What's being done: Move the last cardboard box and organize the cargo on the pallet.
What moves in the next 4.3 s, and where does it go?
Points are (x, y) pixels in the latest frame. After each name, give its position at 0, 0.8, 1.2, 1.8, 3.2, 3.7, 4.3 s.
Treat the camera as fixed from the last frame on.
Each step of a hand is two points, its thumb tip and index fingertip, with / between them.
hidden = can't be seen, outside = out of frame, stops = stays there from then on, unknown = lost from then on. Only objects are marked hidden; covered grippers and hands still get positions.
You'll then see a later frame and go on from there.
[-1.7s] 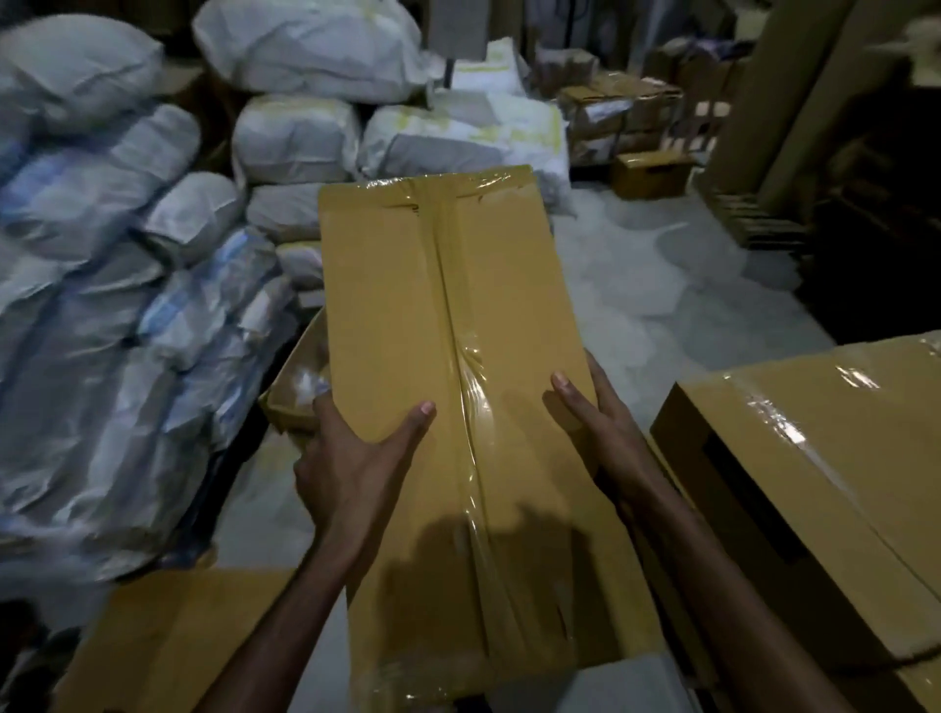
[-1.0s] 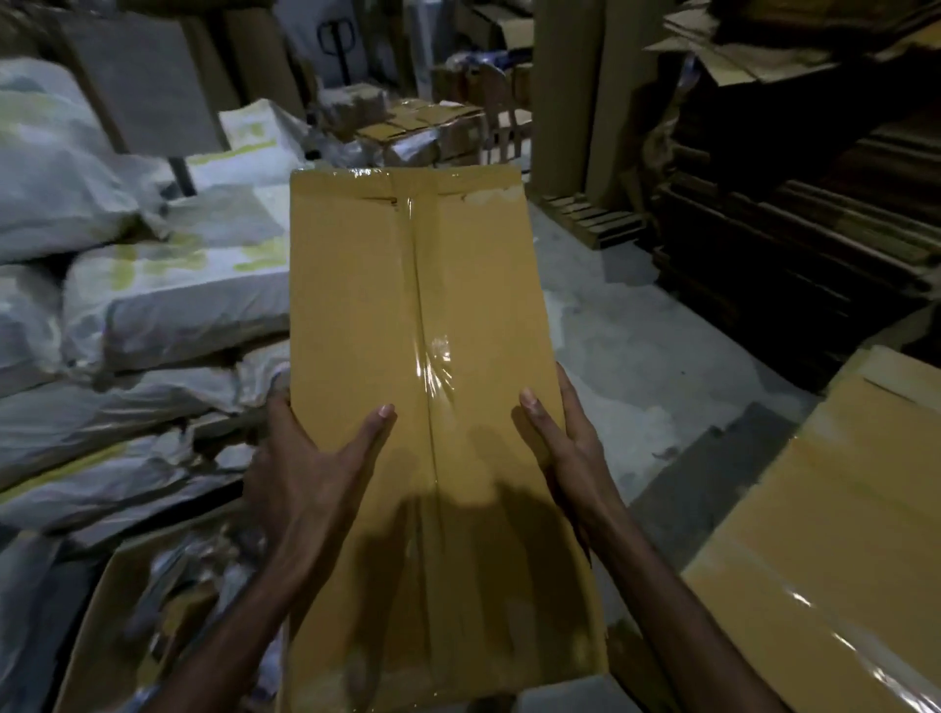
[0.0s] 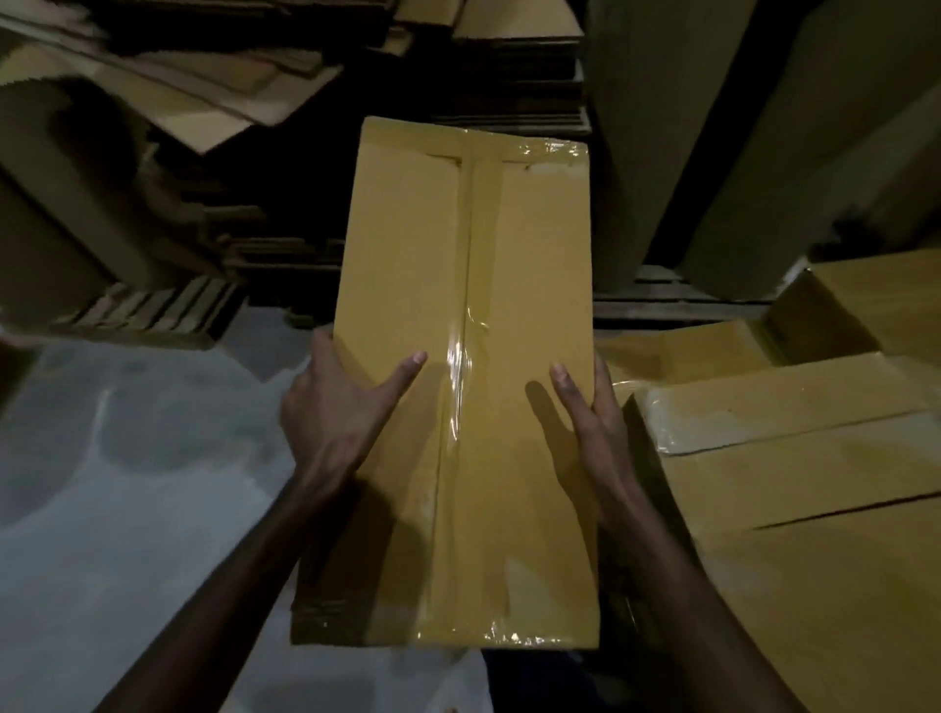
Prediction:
taped brown cardboard box: (459, 375) (631, 200) (680, 228) (713, 285) (718, 305) stops
left hand: (422, 351)/(340, 328) (633, 166)/(609, 162) (693, 183)/(681, 186) (734, 235)/(706, 246) (588, 304)/(657, 288) (588, 303)/(656, 292) (586, 303)/(654, 297)
right hand: (562, 369)/(585, 333) (689, 204)/(721, 232) (739, 223)/(754, 286) (764, 294)/(772, 351) (622, 367)/(694, 365) (619, 369)/(692, 368) (628, 370)/(695, 364)

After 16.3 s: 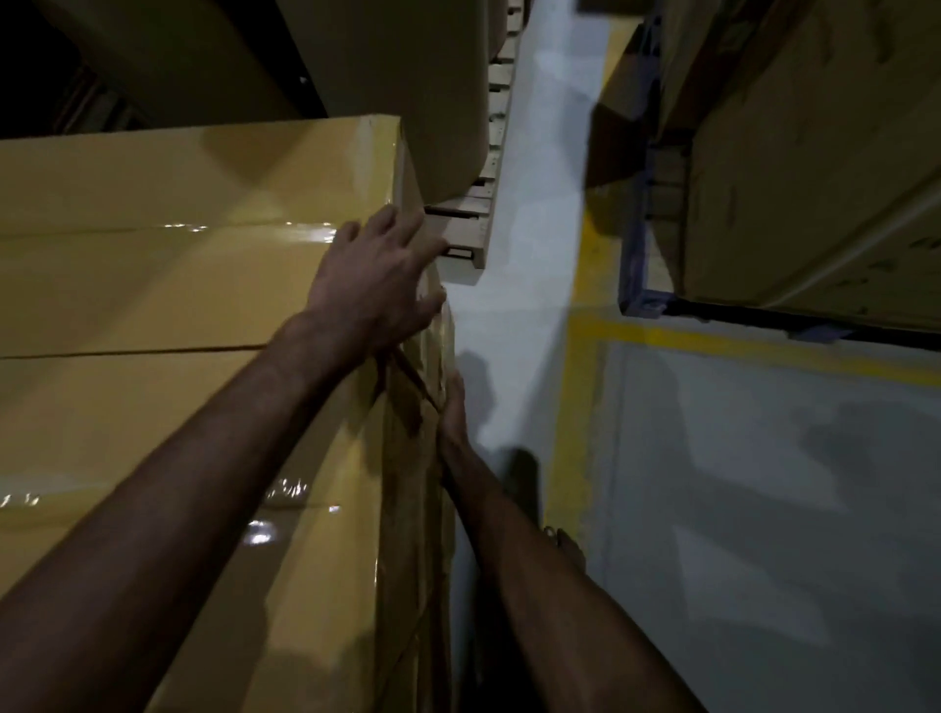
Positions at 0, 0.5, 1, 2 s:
taped brown cardboard box: hidden (188, 196) (187, 223) (189, 249)

